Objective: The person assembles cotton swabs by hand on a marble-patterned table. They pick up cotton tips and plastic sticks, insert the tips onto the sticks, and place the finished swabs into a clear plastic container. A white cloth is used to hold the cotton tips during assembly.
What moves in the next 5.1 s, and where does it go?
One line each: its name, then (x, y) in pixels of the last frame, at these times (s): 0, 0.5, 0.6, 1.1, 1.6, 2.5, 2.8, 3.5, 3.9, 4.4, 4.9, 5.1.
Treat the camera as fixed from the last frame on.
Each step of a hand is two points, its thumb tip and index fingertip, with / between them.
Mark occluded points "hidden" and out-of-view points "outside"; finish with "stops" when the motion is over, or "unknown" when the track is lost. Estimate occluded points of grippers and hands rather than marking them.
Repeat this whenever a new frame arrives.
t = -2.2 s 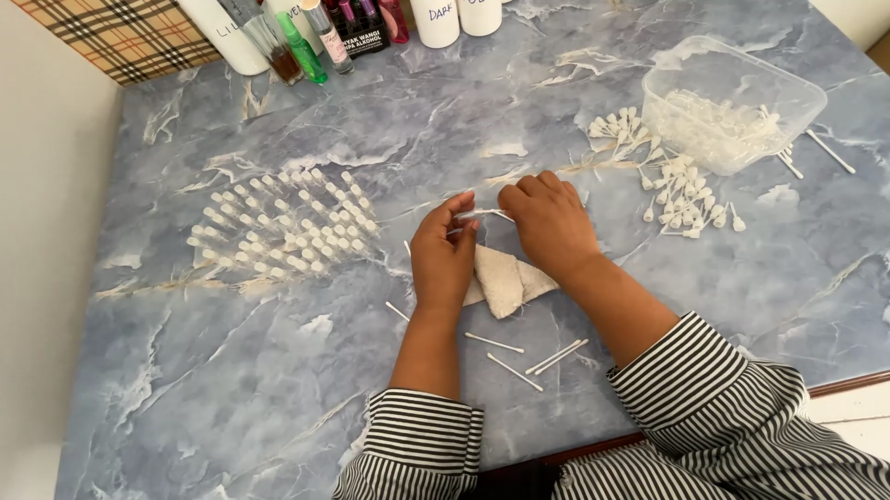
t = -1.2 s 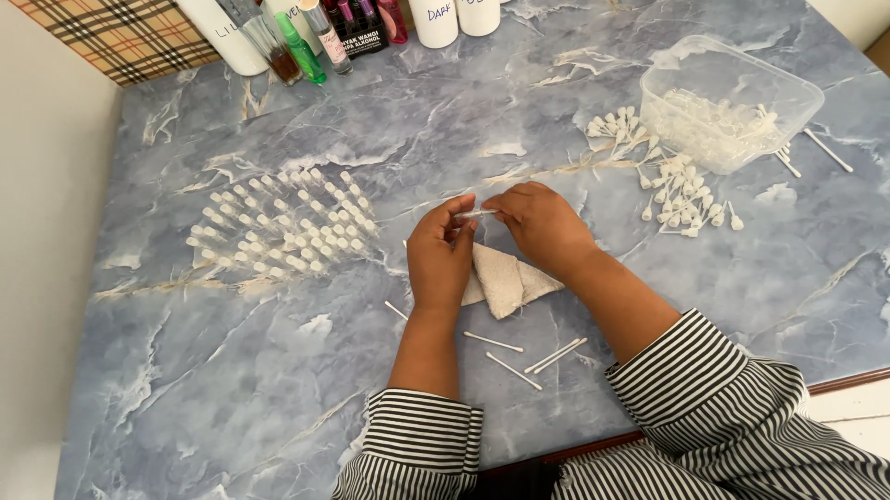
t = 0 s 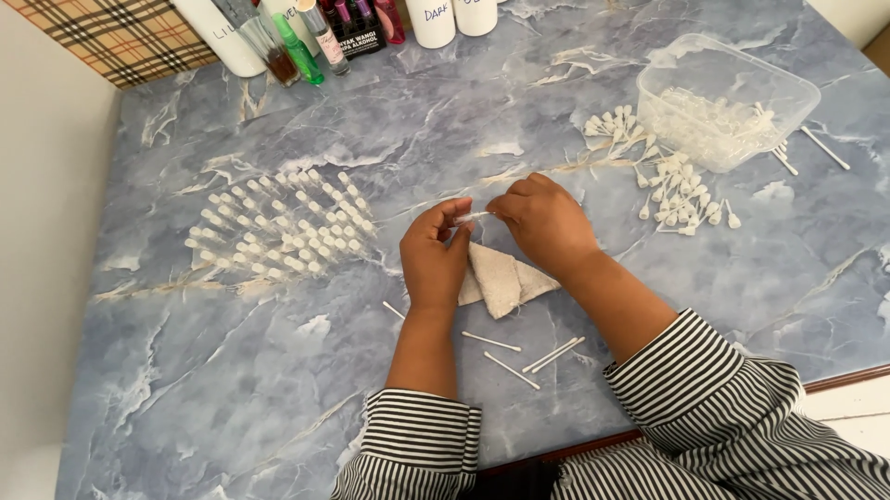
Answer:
small clear vial: (462, 219) (464, 217) (465, 219) (463, 217) (465, 219) (458, 214) (461, 214) (479, 217) (481, 217) (482, 220) hidden hidden
white cotton swab: (478, 214) (481, 213) (482, 217) (481, 214) (483, 216) (506, 214) (498, 232) (496, 245) stops
left hand: (470, 226)/(469, 201) (470, 225)/(469, 200) (470, 225)/(469, 201) (471, 225)/(470, 200) (473, 227)/(473, 201) (464, 223)/(461, 197) (470, 220)/(465, 200) (486, 222)/(479, 203) (479, 226)/(479, 199) (481, 221)/(475, 193) (499, 213)/(506, 198) (567, 228)/(576, 211)
right hand: (500, 209)/(499, 213) (497, 211)/(499, 212) (502, 214)/(505, 217) (500, 212)/(501, 214) (503, 213)/(502, 215) (528, 211)/(526, 213) (510, 220)/(507, 211) (498, 228)/(492, 223) (498, 225)/(493, 215) (499, 226)/(496, 214) (560, 173)/(560, 162) (631, 151)/(627, 145)

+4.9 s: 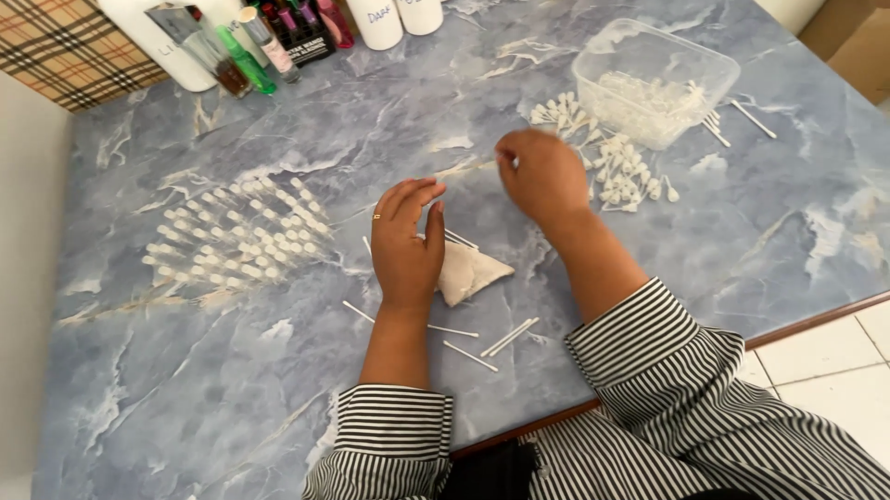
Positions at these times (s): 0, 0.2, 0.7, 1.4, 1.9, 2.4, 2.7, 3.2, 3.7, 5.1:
white cotton swab: (460, 240) (460, 240) (460, 240) (460, 240) (460, 240) (444, 233) (448, 231) (447, 227) (435, 221) (444, 216)
white spray nozzle with thin tube: hidden hidden (579, 147) (538, 141) (439, 213) (412, 220) (416, 224) (416, 221) (408, 215) (419, 216)
left hand: (438, 202)/(443, 188) (506, 212)/(513, 195) (576, 172)/(571, 150) (550, 145)/(551, 129) (454, 213)/(445, 200) (421, 220)/(408, 200) (426, 223)/(413, 201) (426, 222)/(420, 205) (411, 215)/(406, 204) (429, 219)/(423, 207)
right hand: (502, 161)/(502, 150) (570, 134)/(566, 129) (600, 147)/(586, 141) (554, 137)/(550, 126) (461, 207)/(455, 196) (454, 239)/(449, 227) (460, 235)/(449, 223) (467, 238)/(454, 225) (457, 229)/(442, 221) (451, 220)/(441, 221)

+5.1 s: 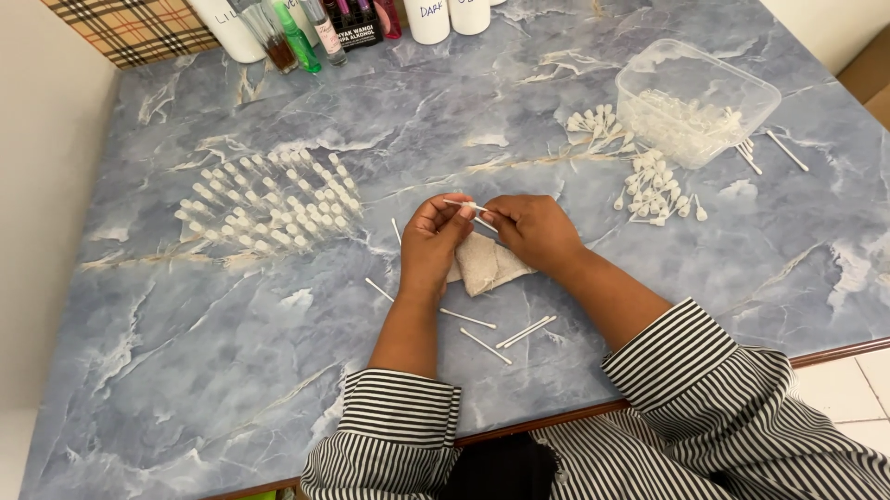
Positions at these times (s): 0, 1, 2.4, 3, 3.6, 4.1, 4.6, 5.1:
white cloth: (481, 264) (481, 264) (492, 217) (494, 224) (501, 218) (501, 216) (491, 248) (493, 253)
left hand: (469, 208)/(463, 196) (459, 205)/(455, 192) (477, 217)/(474, 210) (477, 220)/(476, 214) (483, 220)/(484, 216) (473, 217)/(479, 212) (444, 202)/(455, 192) (470, 217)/(464, 195)
right hand: (489, 212)/(478, 212) (499, 214)/(497, 209) (489, 204)/(484, 196) (489, 210)/(487, 204) (500, 200)/(496, 196) (500, 198)/(498, 197) (483, 241)/(481, 225) (482, 218)/(482, 211)

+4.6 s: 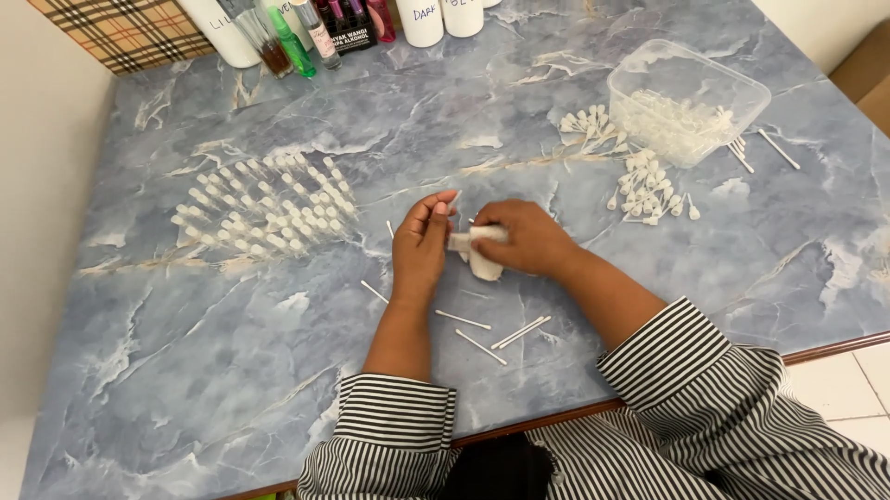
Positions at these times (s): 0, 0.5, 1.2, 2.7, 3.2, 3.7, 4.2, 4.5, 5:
small clear vial: hidden (459, 216) (457, 210) (464, 220) (456, 209) (460, 204) (456, 202) (469, 205) (480, 199)
white spray nozzle with thin tube: (453, 203) (456, 215) hidden (468, 206) (453, 201) (455, 194) (451, 191) (480, 198) (493, 192)
left hand: (439, 204)/(449, 194) (464, 219)/(458, 198) (451, 217)/(434, 180) (472, 229)/(471, 212) (462, 219)/(460, 203) (466, 215)/(462, 194) (458, 210)/(453, 188) (471, 214)/(470, 188) (470, 210)/(462, 186)
right hand: (477, 243)/(475, 227) (476, 219)/(476, 213) (476, 221)/(467, 204) (477, 215)/(473, 211) (466, 255)/(462, 226) (487, 201)/(487, 183) (474, 221)/(474, 207) (474, 211)/(476, 188) (492, 195)/(486, 184)

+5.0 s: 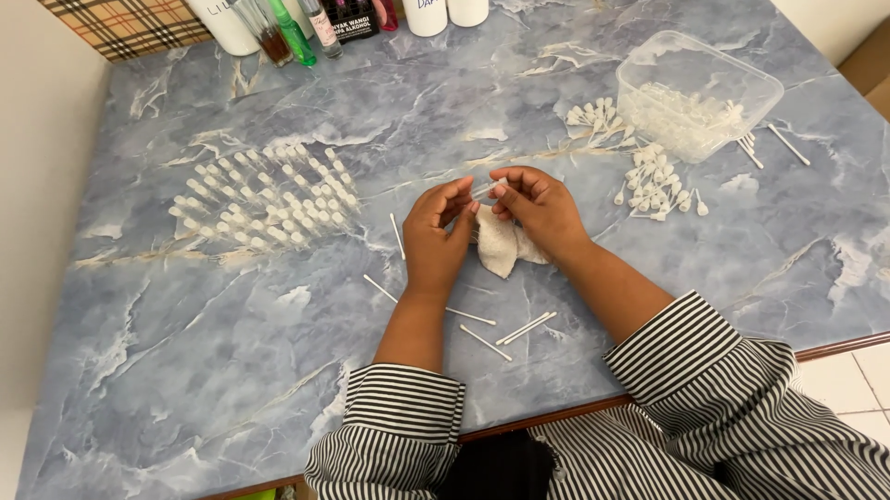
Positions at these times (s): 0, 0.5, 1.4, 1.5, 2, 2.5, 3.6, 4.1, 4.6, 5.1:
small clear vial: (485, 192) (482, 196) (325, 237) (315, 243) (310, 242) (310, 241) (304, 237) hidden hidden hidden
white spray nozzle with thin tube: (499, 185) (482, 186) (323, 227) (313, 234) (308, 236) (308, 234) (301, 232) hidden hidden hidden
left hand: (475, 203)/(467, 178) (486, 209)/(476, 186) (322, 251)/(314, 235) (314, 259)/(302, 241) (319, 260)/(304, 240) (322, 260)/(303, 239) (316, 261)/(304, 243) (335, 256)/(330, 241) (453, 246)/(444, 211) (468, 195)/(473, 172)
right hand: (498, 188)/(492, 177) (485, 201)/(486, 184) (339, 237)/(333, 224) (331, 245)/(322, 231) (329, 250)/(312, 230) (327, 251)/(311, 230) (328, 250)/(309, 233) (355, 200)/(336, 191) (512, 147)/(503, 137) (509, 162)/(503, 154)

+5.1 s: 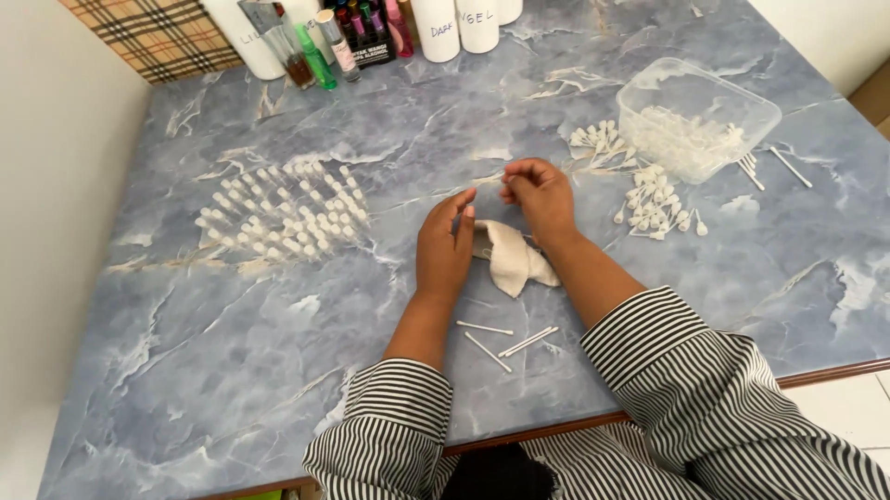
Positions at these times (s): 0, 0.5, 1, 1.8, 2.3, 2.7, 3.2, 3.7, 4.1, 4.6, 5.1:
small clear vial: hidden hidden hidden hidden hidden hidden hidden hidden (686, 70) (580, 97) (457, 172)
left hand: (469, 208)/(475, 187) (457, 205)/(464, 187) (483, 216)/(491, 204) (537, 155)/(539, 140) (658, 98)/(665, 89) (642, 107)/(644, 121) (657, 111)/(651, 125) (649, 106)/(656, 118) (666, 72)/(691, 77) (595, 107)/(594, 68) (453, 175)/(438, 154)
right hand: (511, 178)/(506, 170) (507, 175)/(500, 167) (490, 195)/(482, 189) (553, 106)/(548, 90) (706, 88)/(696, 78) (680, 124)/(669, 108) (679, 128)/(666, 118) (678, 119)/(674, 113) (684, 78)/(689, 69) (589, 89)/(591, 70) (463, 177)/(465, 164)

